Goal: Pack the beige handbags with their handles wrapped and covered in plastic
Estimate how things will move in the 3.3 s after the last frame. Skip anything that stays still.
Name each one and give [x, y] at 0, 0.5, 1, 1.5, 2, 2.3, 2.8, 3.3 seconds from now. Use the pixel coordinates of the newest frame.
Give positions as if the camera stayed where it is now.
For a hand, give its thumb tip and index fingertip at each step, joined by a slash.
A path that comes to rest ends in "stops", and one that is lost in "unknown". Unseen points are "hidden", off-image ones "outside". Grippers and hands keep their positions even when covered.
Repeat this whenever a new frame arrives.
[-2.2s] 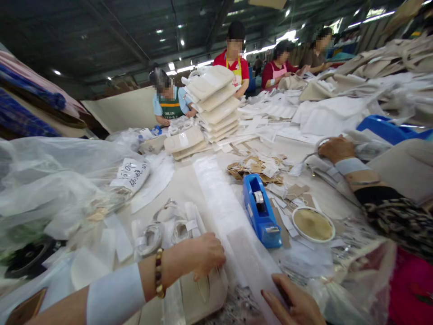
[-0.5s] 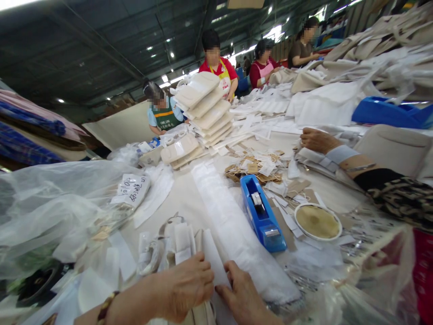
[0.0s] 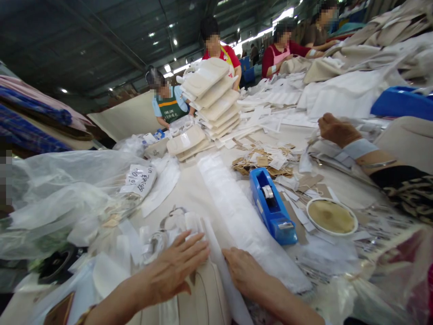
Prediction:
beige handbag with wrapped handles: [179, 289] [180, 286] [180, 287] [178, 284] [177, 287] [180, 284] [181, 287] [201, 281]
white foam strip: [223, 269] [221, 260] [220, 260] [217, 248] [214, 243] [213, 238] [207, 231] hidden
left hand: [190, 290]/[209, 254] [145, 277]/[143, 263] [146, 275]/[143, 265] [144, 274]/[144, 265] [151, 280]/[145, 267] [148, 281]/[144, 268] [150, 283]/[146, 269] [169, 292]/[160, 274]
right hand: [234, 267]/[221, 262] [235, 290]/[220, 289] [237, 288]/[219, 283] [227, 277]/[225, 283] [231, 281]/[221, 291] [223, 268]/[224, 282] [214, 261]/[215, 239] [224, 251]/[234, 225]

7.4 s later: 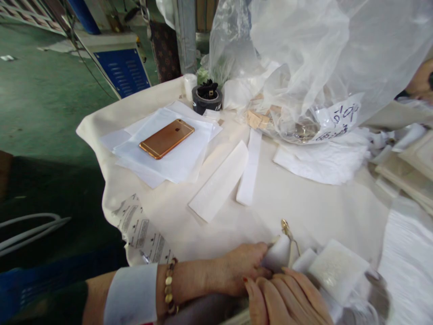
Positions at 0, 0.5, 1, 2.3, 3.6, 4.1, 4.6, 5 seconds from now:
beige handbag with wrapped handles: [304, 302] [266, 312] [269, 298] outside outside outside outside outside
white foam strip: [276, 255] [195, 316] [214, 290] hidden hidden hidden hidden hidden
left hand: [270, 280]/[266, 271] [256, 276]/[266, 277] [200, 315]/[190, 317] [248, 311]/[239, 294] outside/[244, 289] [283, 280]/[256, 265] [267, 302]/[245, 288] outside

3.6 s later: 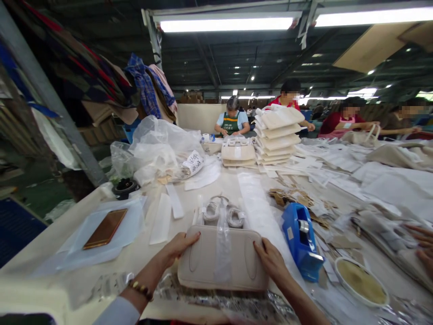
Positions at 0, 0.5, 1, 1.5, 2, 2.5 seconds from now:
beige handbag with wrapped handles: [222, 255] [222, 255] [221, 257] [220, 249] [219, 240] [225, 184]
left hand: [202, 231]/[197, 242] [199, 219]/[198, 231] [196, 228]/[194, 239] [197, 222]/[199, 236] [193, 232]/[195, 242] [205, 178]/[204, 185]
right hand: [256, 242]/[256, 248] [254, 239]/[258, 248] [251, 234]/[251, 234] [250, 227]/[244, 233] [252, 234]/[247, 244] [246, 168]/[244, 172]

